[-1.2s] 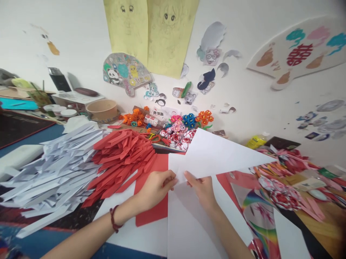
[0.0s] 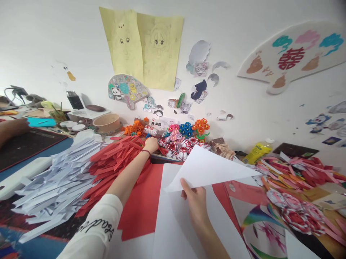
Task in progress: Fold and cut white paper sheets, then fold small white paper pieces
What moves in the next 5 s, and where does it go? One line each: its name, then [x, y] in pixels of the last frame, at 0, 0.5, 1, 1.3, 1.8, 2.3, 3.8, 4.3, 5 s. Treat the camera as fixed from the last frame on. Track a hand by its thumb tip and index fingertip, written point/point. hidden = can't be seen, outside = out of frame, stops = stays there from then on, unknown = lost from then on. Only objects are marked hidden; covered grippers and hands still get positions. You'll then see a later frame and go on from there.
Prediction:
folded white paper triangle: [207, 168] [205, 168] [211, 171] [219, 174] [227, 177] [235, 186] [246, 192] stops
orange and yellow handled scissors: hidden [155, 136] [159, 135] [158, 164] [155, 172] [156, 179] [154, 183] stops
left hand: [161, 145]/[159, 142] [162, 138]/[160, 136] [168, 136]/[164, 144] [168, 169]/[162, 168] [158, 186]/[159, 171] [162, 189]/[161, 182] [162, 194]/[160, 186] stops
right hand: [181, 178]/[183, 193] [182, 178]/[183, 190] [184, 179]/[183, 184] [184, 180]/[188, 176] [191, 177]/[197, 174] [199, 175]/[200, 172] [196, 176]/[204, 167] stops

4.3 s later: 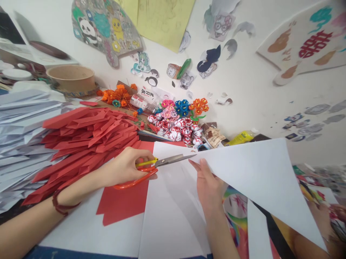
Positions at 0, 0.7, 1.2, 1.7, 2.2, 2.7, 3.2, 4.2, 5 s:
folded white paper triangle: [261, 177] [262, 178] [261, 177] [260, 175] [260, 174] [263, 179] [255, 179] [242, 176] [243, 179]
left hand: [158, 177]/[155, 167] [157, 176]/[153, 167] [157, 176]/[153, 169] [158, 176]/[153, 169] [157, 177]/[152, 171] [150, 181]/[149, 166] [151, 182]/[156, 156] [151, 175]/[156, 161] [156, 178]/[158, 163]
right hand: [202, 159]/[210, 149] [202, 159]/[208, 151] [202, 159]/[211, 149] [202, 159]/[212, 149] [202, 158]/[208, 150] [204, 158]/[212, 148] [204, 158]/[207, 156] [186, 161]/[189, 155] [186, 164]/[188, 157]

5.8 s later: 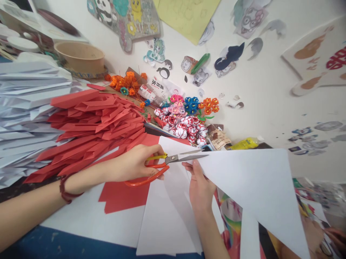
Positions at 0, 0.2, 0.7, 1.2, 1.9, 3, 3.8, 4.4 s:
folded white paper triangle: [257, 187] [257, 186] [256, 184] [251, 189] [245, 187] stops
left hand: [165, 174]/[164, 162] [165, 174]/[164, 162] [167, 170]/[162, 163] [162, 173]/[161, 157] [164, 174]/[162, 158] [162, 173]/[158, 162] [162, 174]/[157, 164] [162, 174]/[156, 164]
right hand: [195, 160]/[195, 159] [194, 160]/[199, 155] [195, 160]/[199, 155] [198, 160]/[200, 158] [193, 160]/[198, 152] [191, 161]/[199, 155] [192, 162]/[202, 155] [194, 163]/[199, 155]

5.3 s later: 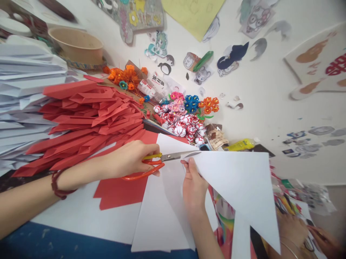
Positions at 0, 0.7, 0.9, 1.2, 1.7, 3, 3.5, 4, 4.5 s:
folded white paper triangle: [243, 186] [241, 186] [241, 186] [241, 186] [242, 186] [242, 192] [245, 196] [243, 194] [233, 192]
orange and yellow handled scissors: [161, 158] [160, 158] [160, 158] [160, 158] [161, 157] [158, 148] [158, 148] [160, 152] [161, 153]
left hand: [159, 173]/[154, 162] [158, 170]/[152, 162] [159, 172]/[153, 161] [158, 170]/[150, 161] [154, 174]/[157, 156] [154, 155]/[154, 140] [157, 155]/[155, 142] [158, 161]/[157, 147] [160, 163]/[158, 148]
right hand: [192, 160]/[198, 153] [191, 159]/[196, 152] [191, 160]/[197, 153] [190, 161]/[197, 155] [193, 160]/[200, 155] [200, 159]/[199, 163] [206, 159]/[203, 170] [198, 158]/[195, 170] [188, 158]/[185, 174]

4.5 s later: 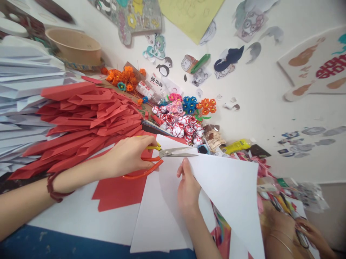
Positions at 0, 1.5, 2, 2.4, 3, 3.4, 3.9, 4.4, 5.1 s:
folded white paper triangle: [230, 191] [225, 191] [224, 190] [224, 189] [222, 189] stops
orange and yellow handled scissors: [159, 154] [162, 158] [162, 158] [162, 159] stops
left hand: [159, 163]/[157, 149] [164, 173]/[160, 156] [164, 172]/[159, 157] [165, 170]/[157, 157] [164, 171]/[159, 158] [163, 170]/[157, 159] [159, 169]/[157, 160] [158, 169]/[156, 161] [155, 169]/[155, 162]
right hand: [186, 159]/[183, 175] [178, 161]/[176, 176] [176, 162]/[173, 177] [175, 161]/[174, 178] [174, 162]/[171, 178] [173, 163]/[168, 174] stops

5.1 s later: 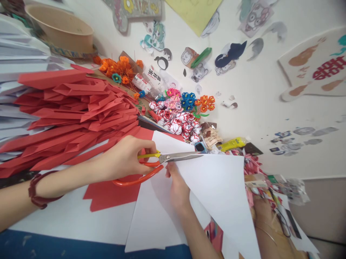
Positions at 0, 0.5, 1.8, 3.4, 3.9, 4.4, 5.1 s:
orange and yellow handled scissors: [159, 159] [159, 159] [158, 163] [161, 160] [162, 160] [163, 162] [160, 151]
left hand: [152, 166]/[152, 160] [152, 167]/[152, 160] [152, 169]/[149, 163] [159, 175]/[159, 156] [165, 178]/[158, 161] [166, 177]/[159, 162] [163, 166]/[155, 151]

